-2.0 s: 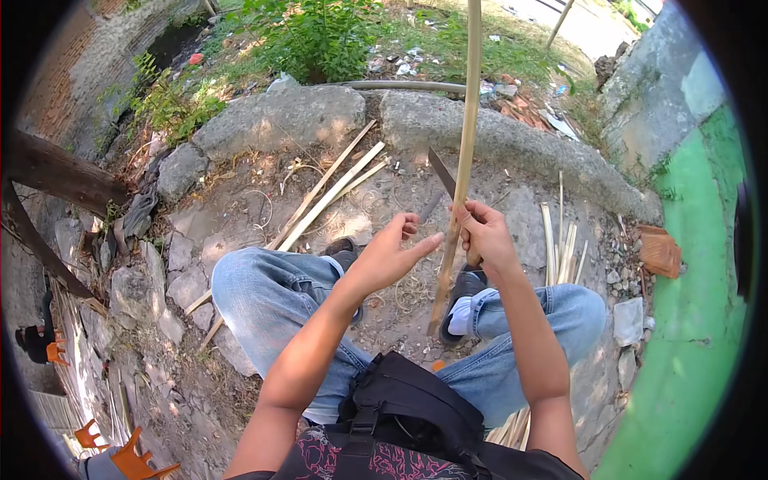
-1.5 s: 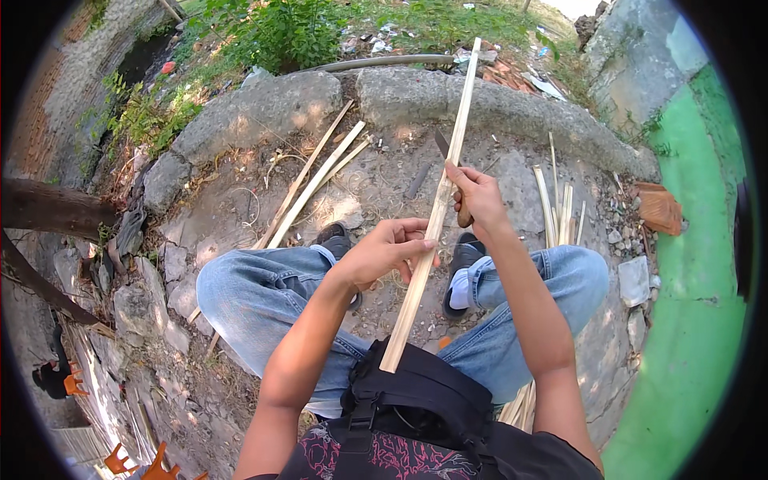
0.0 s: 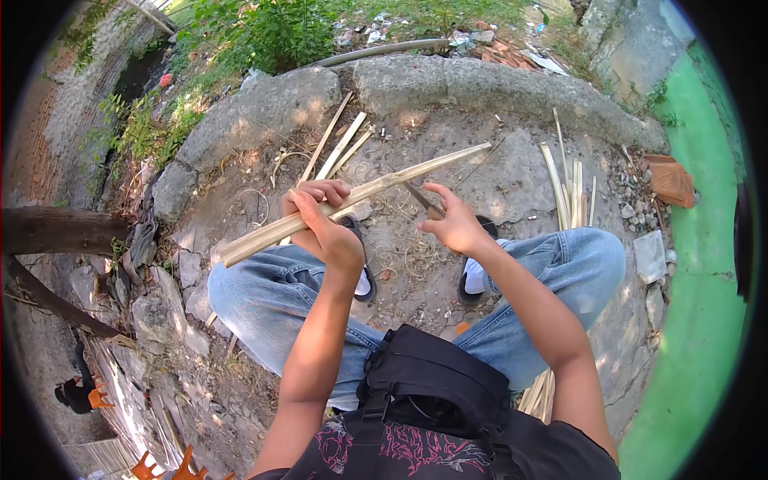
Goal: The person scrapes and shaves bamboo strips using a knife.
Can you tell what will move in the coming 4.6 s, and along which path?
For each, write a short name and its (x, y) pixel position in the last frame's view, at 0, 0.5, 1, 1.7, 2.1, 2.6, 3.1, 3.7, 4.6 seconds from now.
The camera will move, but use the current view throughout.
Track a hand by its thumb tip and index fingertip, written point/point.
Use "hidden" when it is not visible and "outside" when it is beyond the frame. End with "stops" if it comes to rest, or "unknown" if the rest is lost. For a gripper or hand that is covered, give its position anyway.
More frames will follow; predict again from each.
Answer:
long pale bamboo strip: (366, 190) (344, 189) (350, 189) (336, 201) (324, 205) (320, 206) (301, 222) (312, 222) (309, 216)
knife with wooden handle: (424, 202) (497, 204) (428, 199) (390, 204) (374, 218) (387, 204) (366, 227) (375, 215) (379, 210)
left hand: (298, 191)/(324, 194) (224, 198)/(257, 222) (219, 203)/(253, 228) (182, 241)/(229, 258) (176, 244)/(220, 261) (175, 242)/(216, 262) (138, 275)/(187, 296) (142, 294)/(192, 315) (146, 267)/(190, 293)
right hand: (421, 216)/(427, 190) (510, 236)/(516, 223) (444, 238)/(462, 241) (419, 240)/(436, 267) (410, 249)/(425, 272) (415, 242)/(429, 266) (404, 259)/(417, 279) (397, 260)/(413, 285) (399, 244)/(414, 272)

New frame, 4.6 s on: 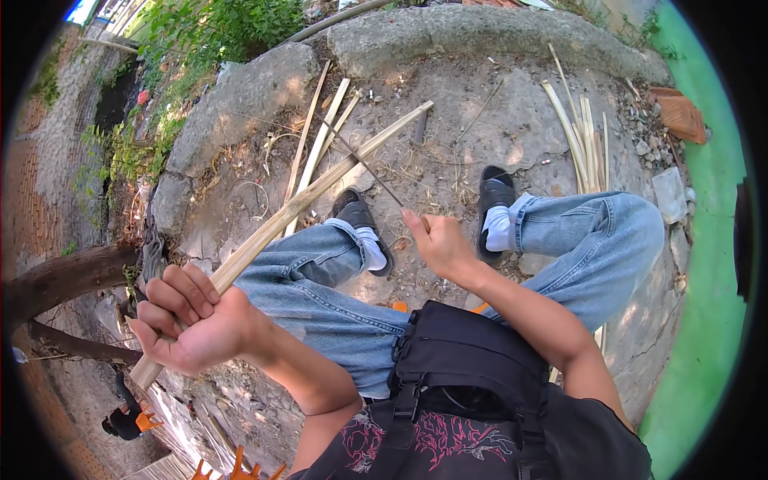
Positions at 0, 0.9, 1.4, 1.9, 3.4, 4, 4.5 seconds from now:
long pale bamboo strip: (288, 214) (278, 249) (275, 240) (275, 241) (264, 235) (260, 264) (261, 259)
knife with wooden handle: (378, 180) (364, 206) (378, 197) (347, 217) (400, 170) (378, 211) (361, 211)
left hand: (126, 320)/(178, 333) (96, 381)/(148, 402) (84, 368)/(133, 391) (89, 375)/(141, 394) (143, 311)/(183, 294) (104, 317)/(158, 348) (101, 310)/(151, 340)
right hand: (406, 215)/(427, 242) (408, 243)/(428, 269) (413, 232)/(433, 257) (399, 234)/(419, 261) (420, 195)/(437, 228) (408, 237)/(424, 264) (408, 234)/(422, 261)

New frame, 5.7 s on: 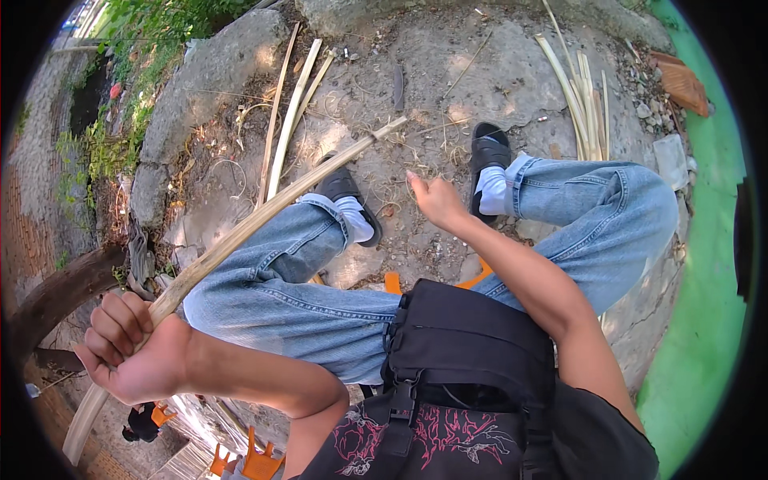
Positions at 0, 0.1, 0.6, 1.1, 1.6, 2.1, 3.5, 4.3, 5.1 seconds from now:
long pale bamboo strip: (228, 244) (225, 244) (220, 233) (216, 217) (223, 241) (232, 238) (231, 235) (228, 239) (223, 231)
knife with wooden handle: (390, 157) (359, 174) (414, 143) (404, 133) (363, 159) (381, 146) (380, 150) (383, 157) (392, 159)
left hand: (76, 335)/(118, 359) (75, 332)/(115, 356) (77, 311)/(108, 336) (103, 257)/(148, 256) (114, 296)/(145, 308) (116, 300)/(146, 311) (123, 297)/(148, 304) (124, 295)/(147, 303) (113, 285)/(141, 299)
right hand: (409, 176)/(425, 203) (395, 188)/(411, 213) (425, 161)/(440, 184) (422, 156)/(436, 183) (391, 177)/(412, 198) (394, 172)/(412, 191) (406, 169)/(425, 187) (410, 169)/(425, 186) (416, 167)/(435, 188)

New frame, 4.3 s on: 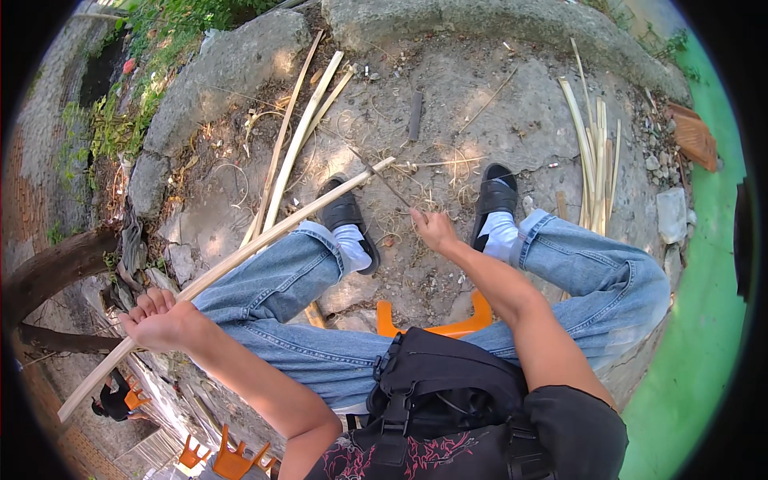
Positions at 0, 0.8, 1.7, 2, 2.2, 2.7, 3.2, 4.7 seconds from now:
long pale bamboo strip: (228, 264) (224, 258) (223, 260) (225, 257) (219, 265) (212, 275) (193, 290) (213, 274)
knife with wooden handle: (389, 186) (397, 189) (407, 173) (382, 176) (392, 169) (396, 181) (412, 174) (405, 197)
left hand: (119, 309)/(143, 321) (109, 301)/(139, 320) (106, 313)/(144, 331) (107, 318)/(146, 333) (107, 324)/(148, 338) (116, 334)/(153, 341) (103, 321)/(145, 327) (115, 310)/(144, 327)
right hand: (414, 203)/(427, 220) (420, 202)/(436, 223) (419, 188)/(435, 210) (408, 194)/(431, 214) (411, 187)/(429, 202) (412, 199)/(435, 212) (422, 208)/(436, 217) (416, 220)/(427, 226)

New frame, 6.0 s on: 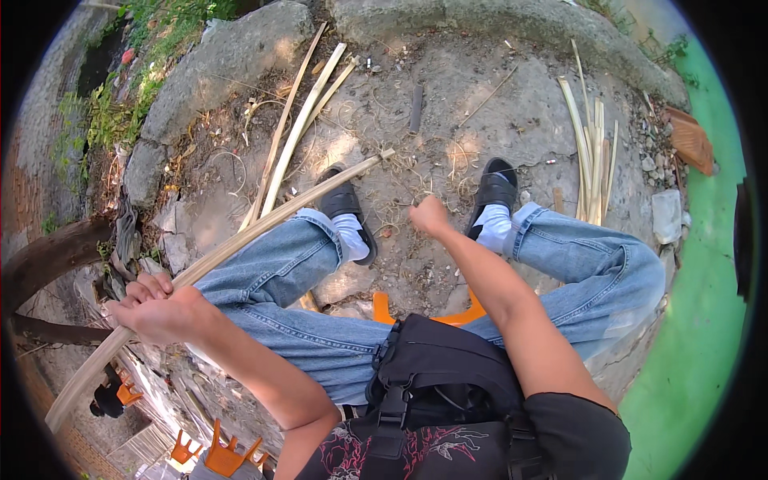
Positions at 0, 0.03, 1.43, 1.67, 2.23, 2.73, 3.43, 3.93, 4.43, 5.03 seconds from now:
long pale bamboo strip: (216, 256) (215, 256) (220, 255) (220, 256) (209, 265) (204, 266) (193, 286) (203, 289) (204, 290) (200, 295)
knife with wooden handle: (406, 180) (406, 178) (416, 187) (410, 181) (411, 183) (411, 181) (354, 187) (368, 187) (387, 183) (362, 194)
left hand: (108, 300)/(139, 310) (107, 298)/(139, 308) (104, 299)/(139, 316) (99, 304)/(136, 320) (102, 304)/(140, 322) (94, 330)/(128, 343) (98, 353)/(125, 362) (109, 350)/(137, 359) (108, 348)/(135, 357) (119, 397)/(130, 354)
right hand: (411, 205)/(423, 209) (412, 204)/(424, 208) (431, 218)/(440, 221) (424, 210)/(433, 211) (423, 212)/(436, 214) (427, 214)/(437, 217) (377, 205)/(399, 225) (391, 204)/(412, 223) (402, 200)/(422, 222) (385, 209)/(402, 224)

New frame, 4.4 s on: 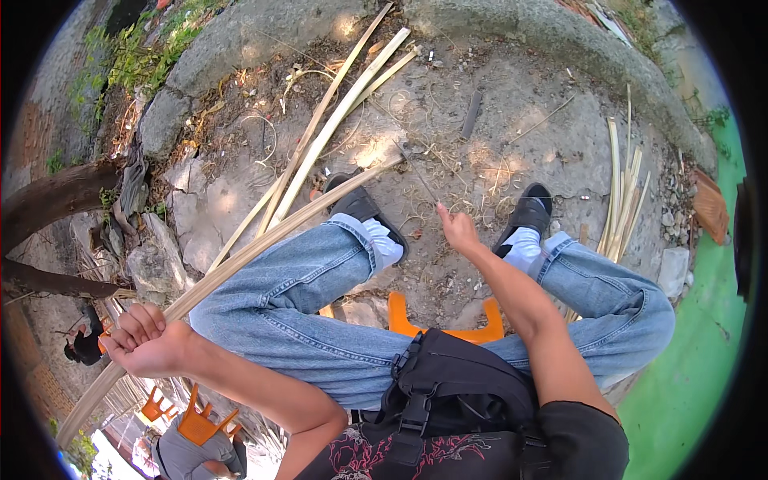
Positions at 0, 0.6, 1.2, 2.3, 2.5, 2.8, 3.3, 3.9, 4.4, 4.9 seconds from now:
long pale bamboo strip: (221, 274) (216, 280) (210, 287) (219, 277) (209, 280) (186, 291) (179, 313) (188, 316) (193, 301) (183, 315)
knife with wooden handle: (424, 182) (398, 189) (401, 183) (427, 188) (433, 187) (395, 174) (387, 192) (356, 226) (423, 194) (437, 192)
left hand: (100, 331)/(132, 346) (111, 391)/(126, 342) (109, 398)/(127, 346) (109, 392)/(125, 343) (107, 386)/(124, 337) (97, 377)/(118, 329) (108, 390)/(133, 344) (101, 401)/(142, 367) (86, 349)/(137, 358) (97, 333)/(142, 336)
right hand: (437, 204)/(450, 228) (420, 210)/(431, 228) (415, 208)/(427, 229) (440, 209)/(449, 231) (443, 204)/(453, 229) (419, 201)/(435, 226) (412, 227)/(425, 249) (401, 253)/(422, 273) (432, 214)/(445, 236) (473, 246)/(496, 272)

